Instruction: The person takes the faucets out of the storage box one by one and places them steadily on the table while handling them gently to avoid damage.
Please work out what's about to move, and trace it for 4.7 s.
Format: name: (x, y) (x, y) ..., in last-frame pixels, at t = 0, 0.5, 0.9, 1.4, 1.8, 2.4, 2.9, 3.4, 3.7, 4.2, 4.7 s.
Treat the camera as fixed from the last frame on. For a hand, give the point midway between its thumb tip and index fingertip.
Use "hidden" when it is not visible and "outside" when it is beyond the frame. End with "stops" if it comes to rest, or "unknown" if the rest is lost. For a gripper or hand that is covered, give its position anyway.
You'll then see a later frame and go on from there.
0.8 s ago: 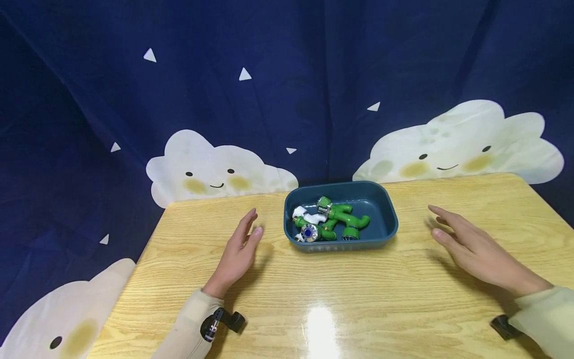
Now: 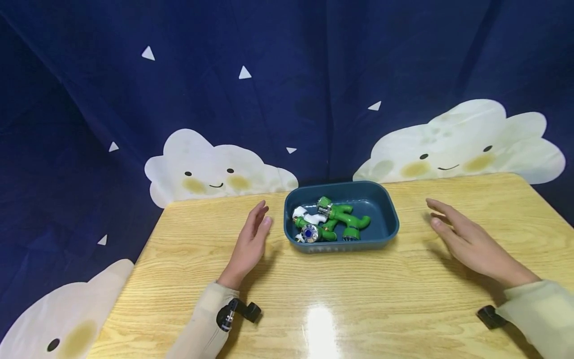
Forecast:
left hand: (270, 209) (276, 204) (281, 202) (288, 201) (291, 203) (291, 212) stops
right hand: (432, 209) (425, 205) (417, 206) (406, 204) (398, 206) (390, 207) (389, 209) stops

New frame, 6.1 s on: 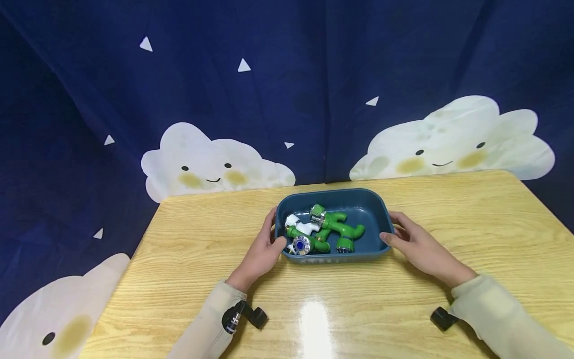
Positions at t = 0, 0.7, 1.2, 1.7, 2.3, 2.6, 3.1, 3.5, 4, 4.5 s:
dark teal plastic storage box: (334, 225) (331, 236) (328, 244) (323, 252) (316, 259) (315, 261) stops
green faucet with chrome nozzle: (343, 231) (340, 241) (338, 248) (335, 256) (329, 262) (327, 265) stops
left hand: (282, 220) (278, 231) (273, 239) (269, 248) (265, 256) (263, 258) (260, 260) (259, 260) (260, 249) (261, 250)
right hand: (382, 223) (380, 234) (378, 244) (374, 253) (369, 262) (367, 264) (365, 267) (364, 267) (364, 266) (365, 259)

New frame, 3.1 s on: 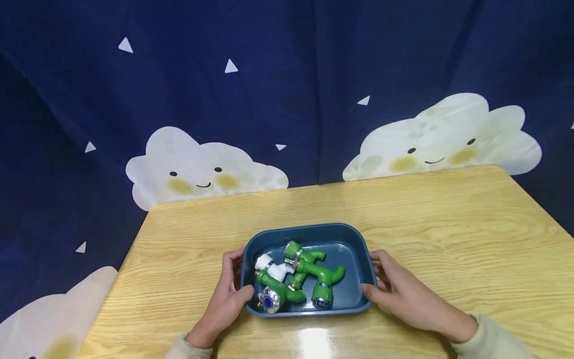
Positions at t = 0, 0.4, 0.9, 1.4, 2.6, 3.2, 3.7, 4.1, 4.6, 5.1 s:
left hand: (254, 268) (253, 267) (254, 256) stops
right hand: (362, 272) (361, 272) (361, 271) (362, 264) (367, 249) (339, 261) (327, 268) (323, 274) (321, 276) (322, 280)

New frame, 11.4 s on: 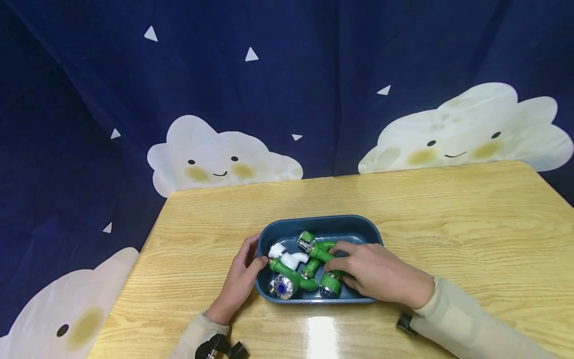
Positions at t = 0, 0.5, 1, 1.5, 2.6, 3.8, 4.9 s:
green faucet with chrome nozzle: (333, 263) (333, 262) (333, 260) (335, 256) (341, 248) (350, 234) (357, 226)
right hand: (335, 274) (334, 272) (335, 271) (337, 268) (343, 260) (352, 248) (358, 240)

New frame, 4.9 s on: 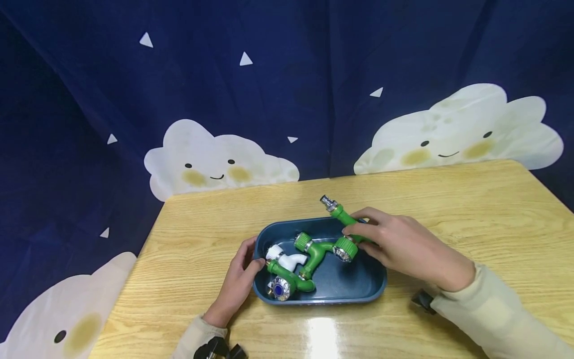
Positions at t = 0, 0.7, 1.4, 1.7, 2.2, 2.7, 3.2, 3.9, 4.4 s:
green faucet with chrome nozzle: (352, 226) (357, 221) (363, 214) (365, 212) (369, 209) (372, 207) (373, 206) (375, 205) (377, 203)
right hand: (354, 240) (359, 235) (364, 230) (366, 227) (370, 223) (371, 221) (373, 220) (375, 218) (377, 216)

